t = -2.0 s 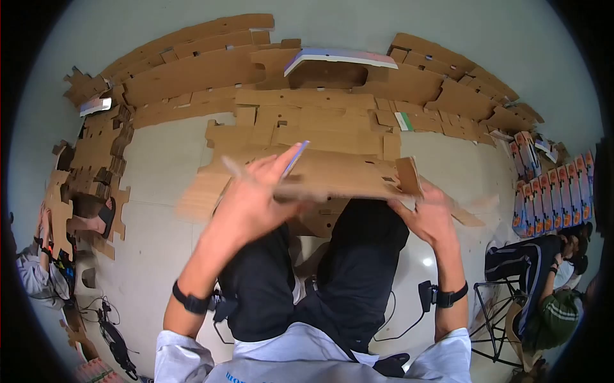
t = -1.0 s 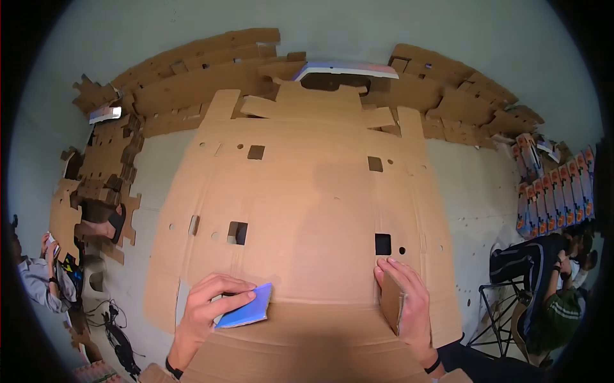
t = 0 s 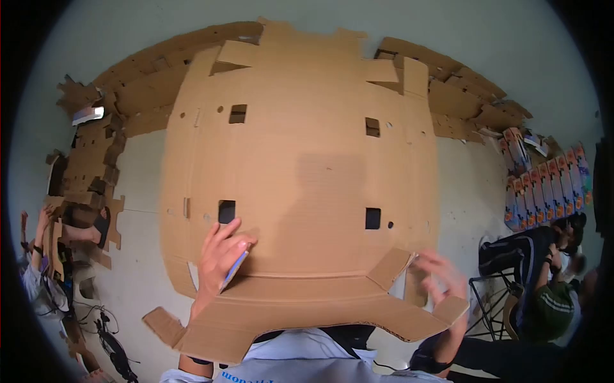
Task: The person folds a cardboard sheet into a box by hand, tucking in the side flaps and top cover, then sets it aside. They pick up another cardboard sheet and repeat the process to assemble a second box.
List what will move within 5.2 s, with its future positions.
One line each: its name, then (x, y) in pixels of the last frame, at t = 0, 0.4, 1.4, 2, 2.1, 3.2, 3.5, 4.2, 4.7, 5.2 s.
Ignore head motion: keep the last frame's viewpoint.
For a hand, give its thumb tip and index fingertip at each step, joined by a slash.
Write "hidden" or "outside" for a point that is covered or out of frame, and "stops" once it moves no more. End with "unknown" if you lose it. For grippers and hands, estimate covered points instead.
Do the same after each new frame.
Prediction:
printed cardboard peach box sheet: (299, 177) (301, 175) (314, 176) (311, 182) (309, 181) (313, 189) (323, 187) (297, 182) (337, 181) (315, 172)
left hand: (252, 260)/(245, 239) (251, 254)/(249, 245) (266, 264)/(267, 261) (275, 261)/(271, 254) (274, 260)/(271, 254) (178, 331)/(142, 274) (180, 268)/(155, 241) (277, 331)/(263, 301) (256, 287)/(278, 268) (284, 319)/(250, 299)
right hand: (422, 283)/(422, 262) (428, 278)/(439, 252) (438, 258)/(438, 249) (372, 272)/(365, 261) (374, 270)/(367, 253) (389, 258)/(415, 207) (388, 262)/(416, 208) (359, 253)/(385, 195) (377, 260)/(407, 211) (368, 249)/(385, 194)

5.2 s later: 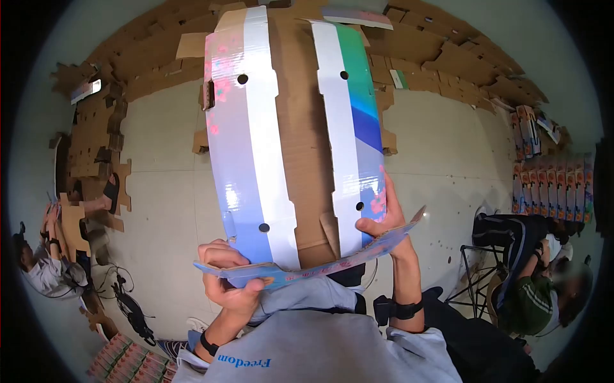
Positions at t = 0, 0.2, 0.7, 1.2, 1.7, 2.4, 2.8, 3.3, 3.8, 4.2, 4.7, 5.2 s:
printed cardboard peach box sheet: (302, 148) (297, 140) (316, 143) (315, 132) (319, 138) (320, 129) (322, 140) (327, 139) (319, 148) (323, 155) (322, 181) (320, 201)
left hand: (268, 284)/(244, 263) (244, 252)/(210, 227) (256, 226)/(241, 191) (260, 183)/(244, 155) (252, 196)/(241, 163) (246, 177)/(238, 158) (256, 195)/(242, 163) (261, 185)/(249, 162) (286, 225)/(298, 204) (303, 246)/(291, 237) (317, 230)/(315, 214) (307, 122)/(293, 94)
right hand: (350, 221)/(374, 167) (356, 206)/(373, 165) (413, 202)/(382, 182) (387, 166)/(393, 156) (393, 188)/(386, 168) (390, 187)/(386, 172) (390, 207)/(387, 193) (381, 191)/(389, 176) (364, 211)/(360, 185) (332, 232)/(336, 225) (371, 195)/(373, 184) (367, 139)/(381, 111)

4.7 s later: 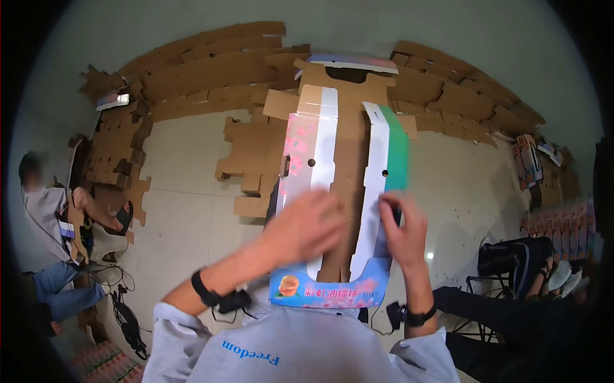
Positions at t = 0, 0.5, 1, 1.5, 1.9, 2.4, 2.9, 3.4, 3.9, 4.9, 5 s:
printed cardboard peach box sheet: (343, 196) (340, 215) (339, 220) (343, 217) (342, 211) (343, 212) (336, 220) stops
left hand: (338, 237)/(337, 223) (334, 149)/(323, 127) (329, 143)/(319, 134) (284, 130)/(290, 123) (294, 115)/(297, 106) (282, 98)/(294, 104) (285, 115)/(297, 119) (293, 126)/(302, 119) (297, 137)/(310, 134) (302, 131)/(311, 133) (303, 130)/(313, 132)
right hand: (382, 209)/(384, 199) (379, 165)/(390, 142) (377, 156)/(388, 142) (437, 158)/(439, 153) (397, 133)/(400, 124) (418, 128)/(408, 132) (411, 147)/(401, 146) (414, 151)/(399, 138) (406, 161)/(393, 145) (396, 153)/(400, 144) (395, 152)/(401, 143)

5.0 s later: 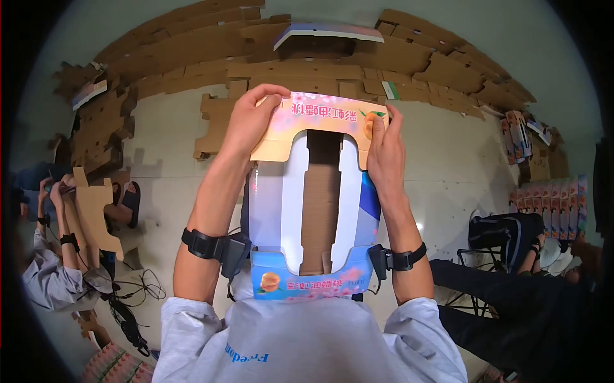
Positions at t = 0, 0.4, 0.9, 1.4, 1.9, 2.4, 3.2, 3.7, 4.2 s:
printed cardboard peach box sheet: (319, 196) (318, 191) (319, 191) (339, 181) (339, 173) (343, 176) (348, 181) (329, 183) (384, 167)
left hand: (278, 98)/(289, 99) (263, 91)/(273, 91) (275, 91)/(274, 90) (309, 183)/(308, 130) (296, 167)/(292, 127) (290, 219)/(275, 171) (292, 218)/(284, 171) (269, 239)/(242, 200) (280, 189)/(287, 171)
right hand: (380, 118)/(387, 109) (383, 118)/(385, 109) (384, 119)/(385, 110) (336, 183)/(376, 142) (336, 178)/(372, 145) (341, 208)/(375, 169) (340, 210)/(372, 169) (358, 232)/(369, 200) (415, 212)/(409, 202)

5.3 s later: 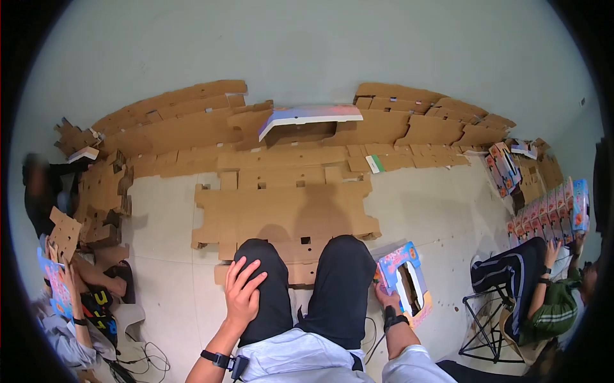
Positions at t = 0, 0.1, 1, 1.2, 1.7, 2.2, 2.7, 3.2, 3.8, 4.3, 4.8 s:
printed cardboard peach box sheet: (405, 284) (406, 282) (528, 281) stops
printed cardboard peach box sheet: (286, 214) (286, 214) (286, 214) (286, 214) (286, 214) (266, 211) (278, 266) (291, 276) (290, 256) (301, 252) (296, 251)
right hand: (393, 290)/(382, 284) (393, 283)/(384, 279) (340, 265)/(333, 269) (340, 258)/(334, 262) (338, 257)/(332, 262) (376, 183)/(367, 186) (348, 342)/(328, 337) (365, 310)/(369, 291) (339, 333)/(332, 312) (338, 337)/(329, 319) (356, 327)/(355, 298)

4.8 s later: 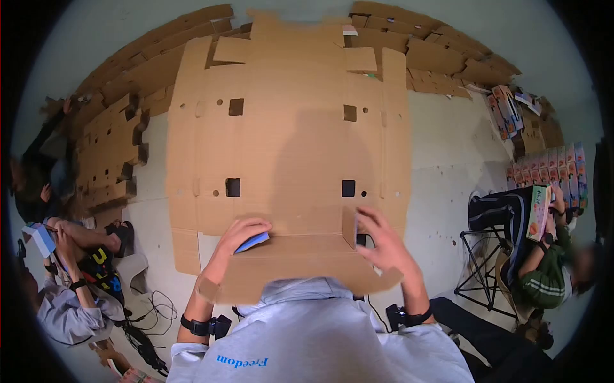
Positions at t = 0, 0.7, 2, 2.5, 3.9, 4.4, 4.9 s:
printed cardboard peach box sheet: (291, 155) (291, 156) (279, 154) (278, 157) (303, 151) (299, 144) (303, 144)
left hand: (263, 249)/(268, 227) (263, 243)/(266, 227) (189, 254)/(188, 224) (193, 254)/(168, 227) (281, 250)/(300, 233) (273, 253)/(254, 227) (267, 237)/(216, 201)
right hand: (359, 242)/(358, 208) (403, 227)/(414, 199) (331, 215)/(368, 155) (335, 213)/(368, 155) (343, 207)/(367, 159) (365, 186)/(364, 162) (370, 182)/(377, 168)

